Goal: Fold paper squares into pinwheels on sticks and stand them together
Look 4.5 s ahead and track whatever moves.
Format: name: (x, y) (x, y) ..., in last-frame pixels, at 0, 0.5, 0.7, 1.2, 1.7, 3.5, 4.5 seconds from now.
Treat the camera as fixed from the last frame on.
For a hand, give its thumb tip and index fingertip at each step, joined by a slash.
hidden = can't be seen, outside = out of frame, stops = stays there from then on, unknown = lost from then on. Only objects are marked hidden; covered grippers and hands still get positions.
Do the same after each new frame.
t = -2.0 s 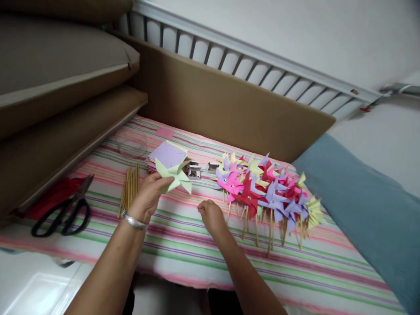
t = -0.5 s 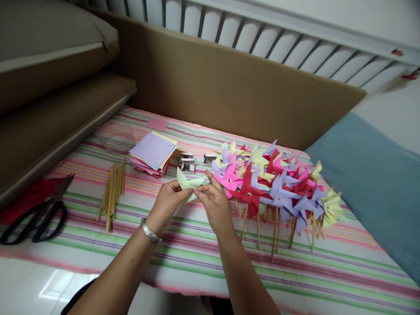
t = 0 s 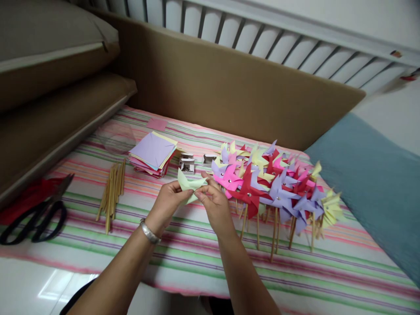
light green paper pinwheel: (192, 186) (192, 187) (193, 190) (192, 191) (191, 192) (140, 193) (178, 195)
left hand: (197, 191)/(197, 183) (196, 191)/(197, 185) (199, 194)/(199, 187) (198, 194)/(198, 187) (197, 195)/(197, 187) (137, 192)/(145, 186) (178, 196)/(178, 196)

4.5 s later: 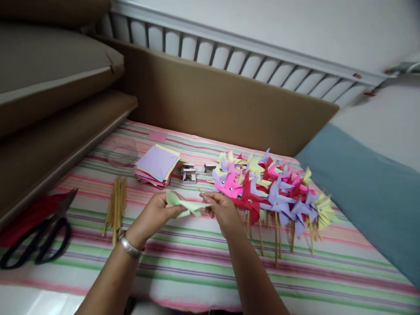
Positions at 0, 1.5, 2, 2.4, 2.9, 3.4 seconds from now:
light green paper pinwheel: (187, 206) (228, 201) stops
wooden stick: (209, 200) (230, 201) (229, 202) (229, 200) hidden hidden
left hand: (188, 206)/(187, 206) (201, 201)/(206, 201) (201, 201)/(206, 201) (203, 201)/(205, 201) (203, 202)/(203, 204) (194, 203)/(195, 202)
right hand: (205, 197)/(201, 199) (212, 200)/(210, 200) (211, 200)/(209, 200) (210, 202)/(206, 198) (209, 206)/(205, 197) (207, 205)/(204, 196)

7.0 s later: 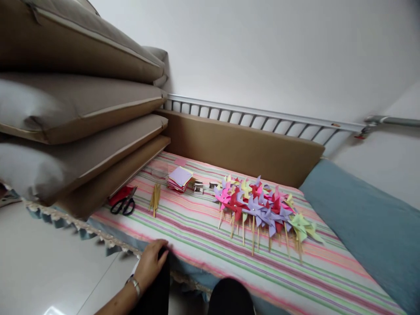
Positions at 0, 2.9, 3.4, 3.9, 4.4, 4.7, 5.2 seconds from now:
lavender paper square: (180, 176) (196, 177) (197, 194) (198, 193) (202, 194) (204, 200) (199, 193)
left hand: (166, 248)/(170, 241) (193, 177)/(191, 175) (190, 186)/(190, 187) (190, 185)/(194, 188) (199, 196)/(200, 197) (203, 201)/(208, 200) (194, 186)/(200, 188)

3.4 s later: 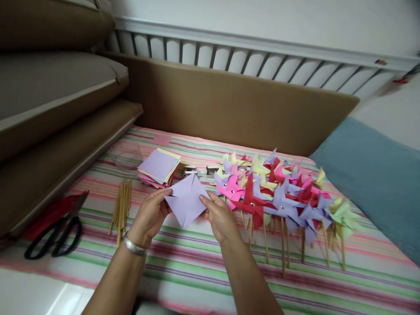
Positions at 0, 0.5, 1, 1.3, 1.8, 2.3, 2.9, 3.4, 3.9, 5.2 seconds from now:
lavender paper square: (188, 199) (188, 197) (197, 197) (203, 210) (191, 199) (179, 192) (187, 198) (189, 199) (190, 205) (196, 203)
left hand: (174, 190)/(173, 191) (173, 189)/(181, 190) (191, 202)/(193, 203) (201, 212)/(208, 210) (181, 188)/(192, 189) (174, 190)/(177, 185) (185, 195)/(187, 195) (196, 205)/(195, 195) (192, 209)/(191, 198) (197, 204)/(196, 206)
right hand: (201, 195)/(198, 191) (202, 196)/(202, 193) (207, 202)/(211, 181) (205, 208)/(203, 208) (205, 210)/(193, 209) (187, 215)/(182, 210) (191, 205)/(190, 208) (194, 203)/(194, 206) (198, 202)/(201, 190) (197, 202)/(206, 185)

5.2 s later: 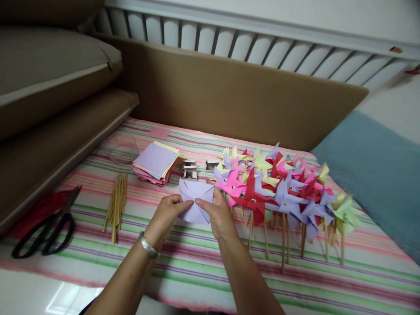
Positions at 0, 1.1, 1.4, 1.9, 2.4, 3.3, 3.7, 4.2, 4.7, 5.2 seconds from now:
lavender paper square: (196, 200) (176, 192) (185, 196) (186, 198) (188, 200) (198, 209) (200, 200) (176, 191) (173, 192) (184, 196)
left hand: (196, 201)/(195, 203) (176, 192)/(176, 191) (186, 200)/(186, 199) (188, 203)/(187, 204) (187, 204)/(184, 207) (189, 206)/(189, 196) (199, 202)/(200, 197) (175, 189)/(173, 187) (173, 190)/(171, 189) (187, 196)/(186, 195)
right hand: (197, 198)/(206, 180) (188, 206)/(181, 207) (189, 204)/(187, 206) (189, 204)/(189, 207) (190, 204)/(190, 202) (198, 208)/(200, 184) (201, 197)/(206, 180) (198, 198)/(202, 180) (187, 207)/(179, 205) (189, 202)/(188, 203)

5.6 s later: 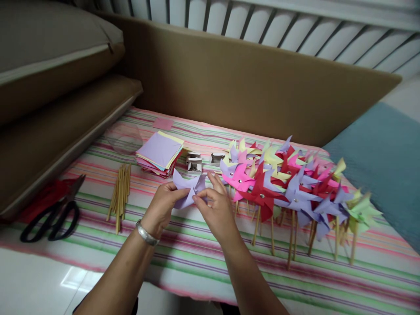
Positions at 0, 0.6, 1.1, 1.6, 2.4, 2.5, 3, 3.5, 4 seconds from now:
lavender paper square: (190, 189) (191, 191) (193, 192) (194, 194) (208, 201) (208, 196) (198, 192) (176, 184) (175, 183)
left hand: (193, 190)/(192, 189) (195, 191)/(194, 190) (197, 194)/(196, 189) (195, 195)/(195, 193) (204, 200)/(198, 176) (204, 193)/(198, 177) (200, 191)/(199, 188) (179, 182)/(176, 180) (178, 182)/(177, 178)
right hand: (195, 196)/(194, 199) (194, 195)/(195, 200) (196, 195)/(196, 199) (202, 194)/(204, 186) (209, 199)/(209, 184) (211, 192)/(214, 178) (202, 190)/(208, 179) (193, 197)/(193, 182) (197, 198)/(187, 191)

